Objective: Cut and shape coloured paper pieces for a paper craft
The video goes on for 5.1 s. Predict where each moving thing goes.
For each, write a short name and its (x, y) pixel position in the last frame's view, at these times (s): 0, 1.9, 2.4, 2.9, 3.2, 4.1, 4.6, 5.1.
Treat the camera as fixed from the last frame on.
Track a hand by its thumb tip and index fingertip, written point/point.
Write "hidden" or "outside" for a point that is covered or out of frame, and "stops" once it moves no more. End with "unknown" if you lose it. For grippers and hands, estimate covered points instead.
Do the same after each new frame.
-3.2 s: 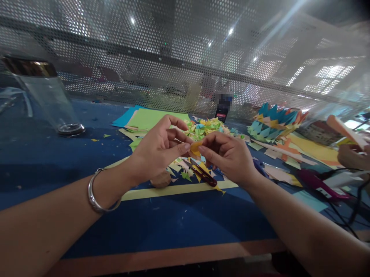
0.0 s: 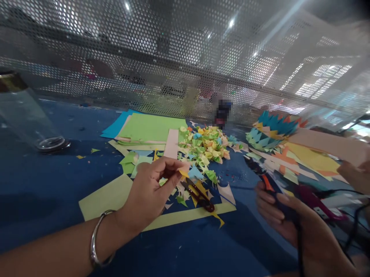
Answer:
small orange paper flower piece: (184, 170) (195, 183) (194, 181) (190, 177) (192, 182) stops
blue hot glue gun: (271, 187) hidden (254, 189) (252, 178) (252, 182) (256, 201) stops
left hand: (183, 174)/(186, 168) (189, 186)/(198, 182) (192, 183)/(191, 177) (193, 183)/(187, 178) (196, 186)/(189, 182) (194, 186)/(193, 180) stops

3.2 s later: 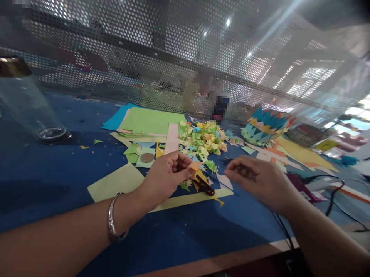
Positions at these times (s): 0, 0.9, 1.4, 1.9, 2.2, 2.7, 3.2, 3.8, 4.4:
small orange paper flower piece: (195, 166) (194, 167) (194, 169) (194, 168) (194, 167) (191, 170) (195, 168) (194, 169) (186, 160)
blue hot glue gun: (247, 169) (250, 182) stops
left hand: (199, 169)/(193, 167) (197, 170)/(195, 165) (198, 170)/(193, 163) (196, 168)/(194, 164) (197, 169)/(193, 165) (196, 168)/(194, 163) (199, 170)/(200, 163) (194, 168)/(192, 168) (186, 157)/(183, 158)
right hand: (227, 172)/(230, 173) (199, 168)/(200, 172) (197, 172)/(200, 179) (197, 173)/(202, 178) (197, 172)/(200, 176) (194, 176)/(196, 176) (195, 174)/(198, 175) (196, 176)/(198, 178) (202, 176)/(206, 179)

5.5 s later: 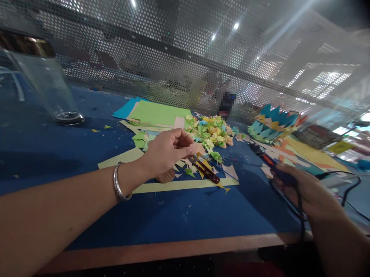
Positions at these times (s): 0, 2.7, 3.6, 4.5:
small orange paper flower piece: (198, 149) (203, 165) (202, 154) (198, 151)
blue hot glue gun: (273, 165) (256, 176) hidden hidden
left hand: (199, 149)/(193, 147) (202, 162)/(202, 164) (201, 150)/(198, 151) (192, 139)/(190, 136)
right hand: (276, 165)/(276, 172) (241, 187)/(234, 178) unknown

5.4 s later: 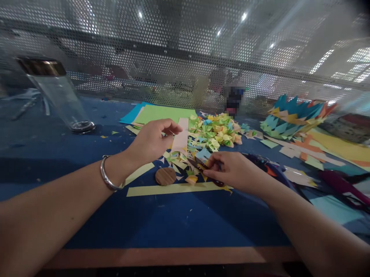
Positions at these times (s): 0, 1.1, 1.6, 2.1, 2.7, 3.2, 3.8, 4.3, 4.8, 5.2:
dark thread snips: (210, 173) (206, 154) (207, 150) (214, 139) (220, 141) (217, 141) (227, 135) (257, 124) (247, 128) (217, 140)
pale yellow paper rectangle: (139, 172) (139, 172) (139, 172) (139, 172) (139, 172) (139, 172) (139, 172) (139, 172) (128, 173) (144, 166)
bright yellow paper scrap with tail: hidden (209, 170) (211, 170) (211, 168) (212, 164) (209, 167) (204, 165) (202, 161) stops
left hand: (172, 136)/(181, 132) (160, 145)/(161, 138) (158, 141)/(162, 139) (162, 142)/(165, 140) (185, 150)/(189, 136) (193, 146)/(192, 144) (201, 154)/(201, 154) (160, 138)/(161, 138) (144, 167)/(136, 158) (164, 156)/(158, 149)
right hand: (206, 172)/(213, 173) (207, 162)/(213, 161) (208, 158)/(215, 158) (216, 144)/(223, 146) (206, 148)/(208, 148) (207, 144)/(210, 152) (216, 136)/(216, 152) (244, 124)/(240, 137) (237, 127)/(233, 139) (210, 142)/(210, 152)

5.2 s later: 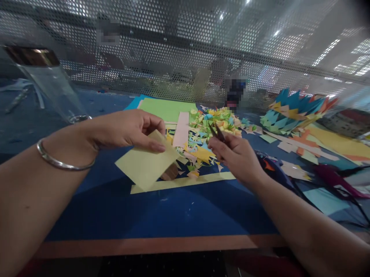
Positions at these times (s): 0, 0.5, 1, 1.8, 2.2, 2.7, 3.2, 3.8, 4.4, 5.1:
dark thread snips: (219, 136) (197, 142) (207, 143) (202, 144) (201, 146) (200, 146) (200, 146) (199, 147) stops
pale yellow paper rectangle: (147, 162) (176, 159) (178, 155) (171, 148) (173, 150) (172, 150) (172, 151) (173, 156) (174, 161) (174, 165)
left hand: (167, 152)/(160, 145) (194, 142)/(186, 142) (190, 144)/(185, 142) (186, 140)/(186, 144) (188, 143)/(188, 147) (189, 145)/(187, 148) (189, 145)/(186, 152) (189, 144)/(185, 153) (192, 147)/(188, 157) (193, 149)/(190, 158)
right hand: (211, 139)/(212, 148) (198, 145)/(202, 158) (197, 148)/(203, 153) (201, 147)/(208, 159) (200, 150)/(210, 162) (200, 150)/(209, 163) (200, 150)/(210, 164) (200, 151)/(210, 164) stops

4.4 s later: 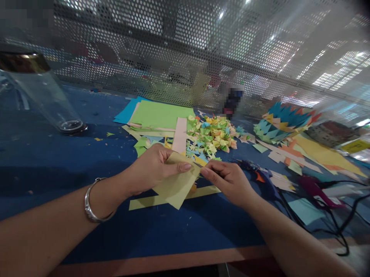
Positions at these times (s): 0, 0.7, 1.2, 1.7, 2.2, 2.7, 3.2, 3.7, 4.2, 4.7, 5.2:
dark thread snips: (199, 165) (198, 166) (197, 167) (194, 166) (191, 163) (193, 162) (194, 162) (194, 164) (194, 166) stops
pale yellow paper rectangle: (177, 181) (177, 185) (178, 186) (177, 187) (175, 186) (178, 180) (183, 180) (185, 185) (186, 188) (187, 192) (188, 196)
left hand: (195, 168)/(189, 175) (196, 170)/(191, 176) (196, 172)/(193, 177) (195, 170)/(191, 178) (194, 169)/(190, 175) (191, 164)/(190, 171) (193, 164)/(191, 173) (194, 168)/(191, 176) (194, 171)/(186, 181) (196, 174)/(178, 182) (197, 173)/(180, 184)
right hand: (201, 170)/(210, 182) (200, 171)/(209, 184) (200, 172)/(209, 184) (197, 169)/(204, 182) (193, 167)/(203, 180) (195, 166)/(206, 178) (197, 165)/(211, 177) (197, 167)/(210, 178) (197, 169)/(210, 180) stops

